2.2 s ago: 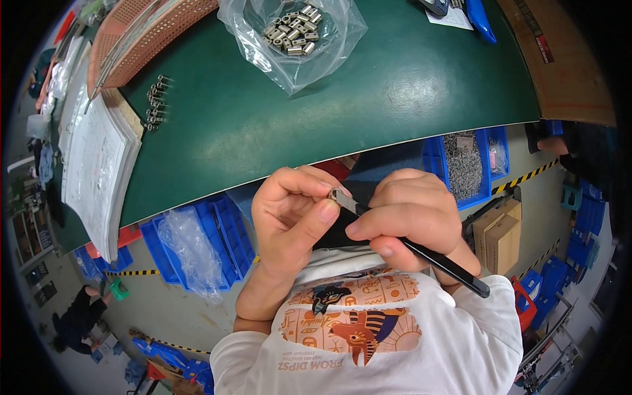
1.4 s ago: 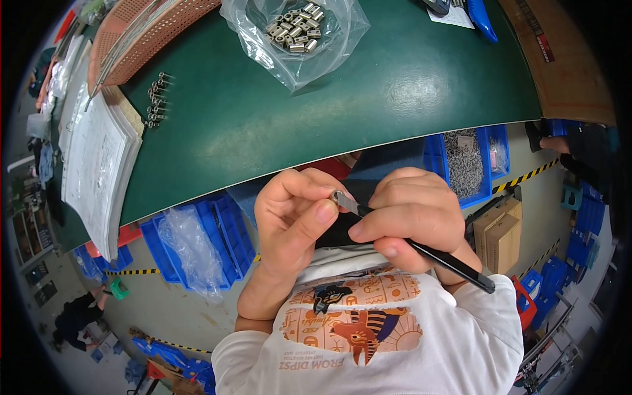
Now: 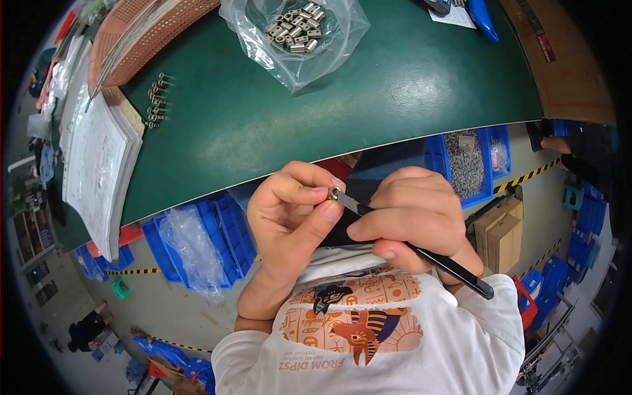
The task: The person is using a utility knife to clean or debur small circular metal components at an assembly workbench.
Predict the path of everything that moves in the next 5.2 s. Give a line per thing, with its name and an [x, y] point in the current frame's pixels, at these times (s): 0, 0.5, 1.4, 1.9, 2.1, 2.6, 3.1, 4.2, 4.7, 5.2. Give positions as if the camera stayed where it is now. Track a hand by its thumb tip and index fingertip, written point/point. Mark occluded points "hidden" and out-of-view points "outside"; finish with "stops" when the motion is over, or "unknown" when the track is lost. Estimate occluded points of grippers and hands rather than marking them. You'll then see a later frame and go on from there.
black utility knife: [415, 245] [399, 244] [395, 240] [398, 251] [394, 249] [402, 249] [419, 217] [425, 206] [416, 196] [412, 227]
small metal sleeve: [335, 194] [331, 190] [324, 189] [329, 194] [328, 188] [330, 193] [289, 167] hidden hidden hidden
small metal sleeve: hidden hidden hidden hidden hidden hidden hidden hidden [351, 159] [331, 180]
left hand: [335, 208]/[319, 196] [332, 206]/[315, 197] [325, 203]/[307, 199] [333, 207]/[313, 206] [333, 204]/[313, 203] [335, 206]/[315, 205] [288, 176]/[275, 176] [275, 51]/[271, 46] [337, 169]/[347, 145] [317, 189]/[319, 170]
right hand: [375, 252]/[364, 225] [353, 227]/[353, 206] [356, 215]/[353, 203] [360, 241]/[359, 233] [354, 240]/[350, 222] [367, 240]/[362, 232] [372, 201]/[371, 184] [384, 175]/[384, 166] [361, 163]/[368, 149] [359, 206]/[370, 183]

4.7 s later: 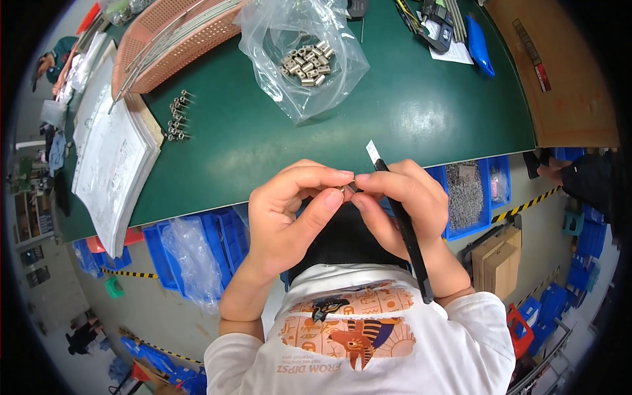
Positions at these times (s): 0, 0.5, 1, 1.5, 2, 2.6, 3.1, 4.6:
black utility knife: [405, 222] [398, 249] [395, 262] [400, 261] [400, 260] [400, 263] [393, 266] [395, 267]
small metal sleeve: [350, 188] [330, 205] [332, 212] [333, 212] [333, 215] [333, 215] [335, 214] [332, 222]
left hand: [336, 195]/[346, 176] [318, 212]/[321, 196] [323, 221]/[324, 208] [322, 223]/[322, 211] [323, 224]/[326, 211] [322, 224]/[322, 215] [328, 223]/[326, 214] [327, 233]/[320, 222]
right hand: [358, 192]/[365, 179] [354, 229]/[364, 210] [352, 271]/[353, 241] [357, 266]/[360, 243] [369, 278]/[359, 242] [350, 261]/[357, 236] [347, 260]/[353, 240] [351, 252]/[357, 234]

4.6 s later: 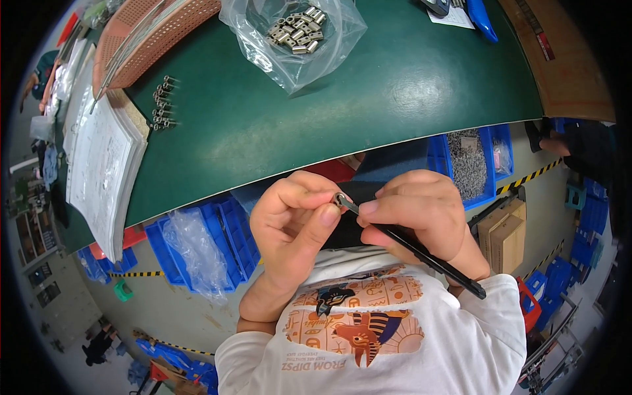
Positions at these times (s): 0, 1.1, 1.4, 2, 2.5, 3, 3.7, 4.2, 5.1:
right hand: [362, 232]/[368, 211] [364, 213]/[373, 198] [361, 235]/[374, 218] [364, 236]/[375, 222] [359, 223]/[370, 210] [363, 239]/[376, 223] stops

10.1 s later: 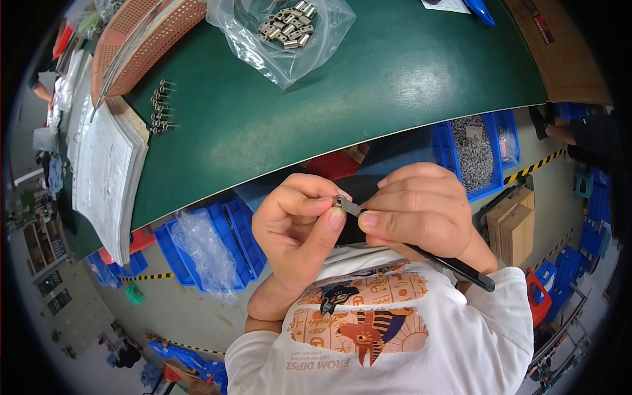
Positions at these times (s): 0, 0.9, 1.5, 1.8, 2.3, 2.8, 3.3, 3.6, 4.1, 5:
black utility knife: [418, 248] [421, 246] [420, 248] [418, 238] [423, 251] [415, 255] [410, 251] [439, 204] [425, 169] [430, 168]
small metal sleeve: [339, 201] [339, 203] [340, 204] [349, 209] [344, 208] [339, 201] [336, 196] [336, 211] [343, 214] [331, 201]
right hand: [364, 233]/[372, 218] [366, 236]/[372, 218] [365, 236]/[373, 219] [363, 216]/[372, 201] [370, 241]/[379, 223] [367, 235]/[372, 218] [362, 225]/[370, 211] [384, 176]/[396, 170] [383, 199]/[376, 188] [397, 163]/[385, 163]

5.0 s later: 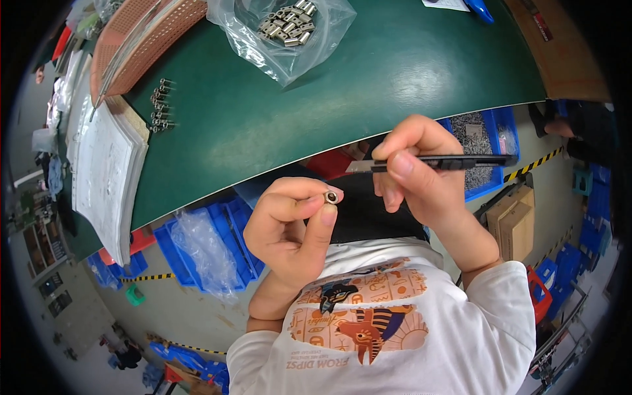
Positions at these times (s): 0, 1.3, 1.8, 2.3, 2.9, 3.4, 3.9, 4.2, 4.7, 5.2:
black utility knife: [431, 163] [396, 204] [395, 206] [428, 176] [400, 138] [400, 125] [388, 117] [397, 119] [388, 117] [361, 119]
small metal sleeve: [332, 197] [330, 183] [325, 180] [331, 183] [328, 190] [330, 192] [344, 205] [349, 212] [348, 205] [354, 217]
left hand: [331, 207]/[317, 206] [313, 189]/[324, 171] [314, 192]/[327, 167] [316, 191]/[324, 169] [332, 203]/[319, 181] [325, 200]/[319, 179] [328, 204]/[344, 198] [332, 210]/[355, 213] [329, 203]/[349, 198] [336, 214]/[358, 213]
right hand: [398, 159]/[386, 159] [346, 190]/[351, 174] [351, 186]/[347, 173] [400, 178]/[394, 170] [373, 144]/[378, 147] [369, 134]/[377, 133] [362, 146]/[371, 128] [370, 136]/[376, 116] [363, 137]/[374, 125] [341, 160]/[349, 146]

